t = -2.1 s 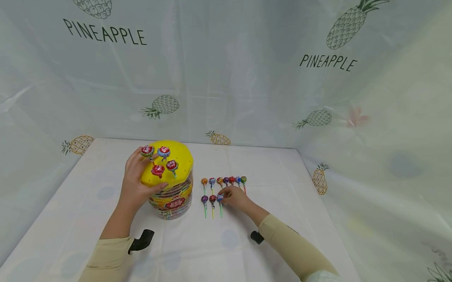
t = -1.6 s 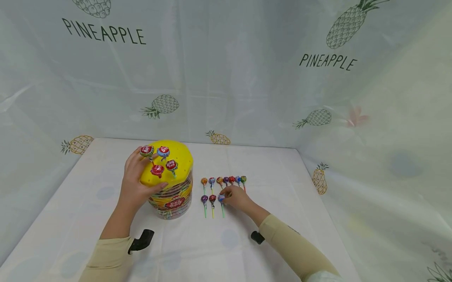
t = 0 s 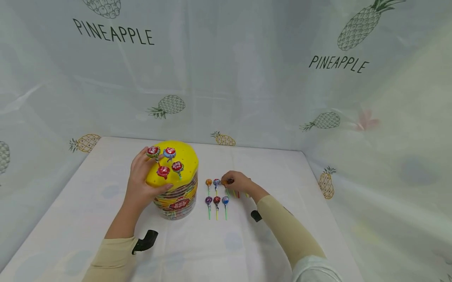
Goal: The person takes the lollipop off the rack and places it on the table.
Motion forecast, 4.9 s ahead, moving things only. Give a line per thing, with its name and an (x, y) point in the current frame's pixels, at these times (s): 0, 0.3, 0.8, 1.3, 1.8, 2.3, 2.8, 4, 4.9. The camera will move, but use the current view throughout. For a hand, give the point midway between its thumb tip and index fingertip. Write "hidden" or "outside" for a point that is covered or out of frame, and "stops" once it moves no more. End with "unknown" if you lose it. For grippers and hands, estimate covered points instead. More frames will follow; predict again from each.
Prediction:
right hand: (223, 186) (223, 186) (223, 185) (227, 182) (230, 183) (229, 183) (229, 182) (223, 183) (210, 162)

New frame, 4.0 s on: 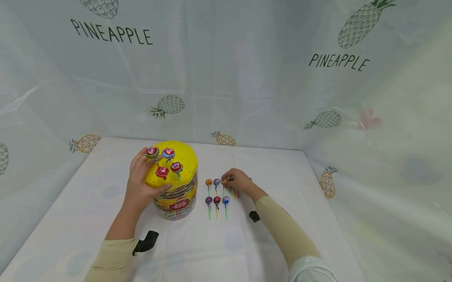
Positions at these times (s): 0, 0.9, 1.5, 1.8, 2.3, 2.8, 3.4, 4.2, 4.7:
green lollipop: (177, 168) (177, 168) (177, 168) (177, 168) (187, 166) (200, 183) (237, 188) (237, 201) (234, 203)
right hand: (223, 183) (209, 162) (178, 171) (175, 172) (186, 167) (200, 185) (238, 187) (238, 200) (234, 203)

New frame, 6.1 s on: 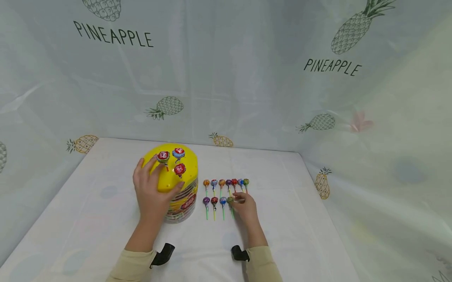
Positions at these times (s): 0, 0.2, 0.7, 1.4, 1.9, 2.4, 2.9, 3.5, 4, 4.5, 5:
blue lollipop with yellow stick: (179, 154) (181, 154) (181, 155) (180, 155) (181, 155) (181, 155) (181, 155) (181, 154) (212, 152) (237, 164) (243, 180)
left hand: (172, 175) (175, 176) (173, 181) (157, 180) (165, 169) stops
right hand: (232, 201) (235, 194) (235, 182) (200, 181) (189, 176) (185, 175) (183, 167) (179, 161) (209, 160) (238, 168) (244, 184)

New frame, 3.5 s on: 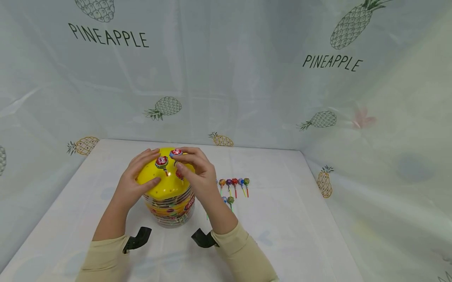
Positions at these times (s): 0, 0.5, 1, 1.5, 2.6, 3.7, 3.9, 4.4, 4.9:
blue lollipop with yellow stick: (176, 154) (208, 152) (235, 163) (242, 180) (239, 201) stops
right hand: (174, 162) (205, 161) (235, 168) (243, 184) (239, 204) stops

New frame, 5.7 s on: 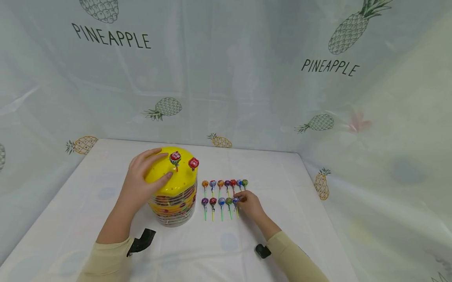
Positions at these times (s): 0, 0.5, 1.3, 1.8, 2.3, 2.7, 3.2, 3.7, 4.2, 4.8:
red lollipop with yellow stick: (194, 163) (193, 164) (193, 164) (193, 164) (193, 163) (192, 164) (194, 165) (196, 164) (215, 154) (232, 175)
right hand: (236, 203) (239, 198) (210, 169) (193, 165) (189, 164) (189, 164) (191, 166) (192, 165) (212, 155) (231, 176)

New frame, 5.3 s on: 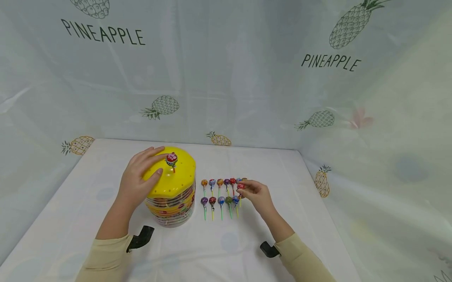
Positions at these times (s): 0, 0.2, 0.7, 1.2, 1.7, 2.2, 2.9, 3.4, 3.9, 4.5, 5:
red lollipop with yellow stick: (241, 187) (243, 190) (248, 193) (250, 195) (246, 198) stops
right hand: (239, 189) (242, 192) (247, 196) (249, 199) (245, 201) (243, 202) (243, 202) (244, 199) (243, 201) (243, 183) (239, 182)

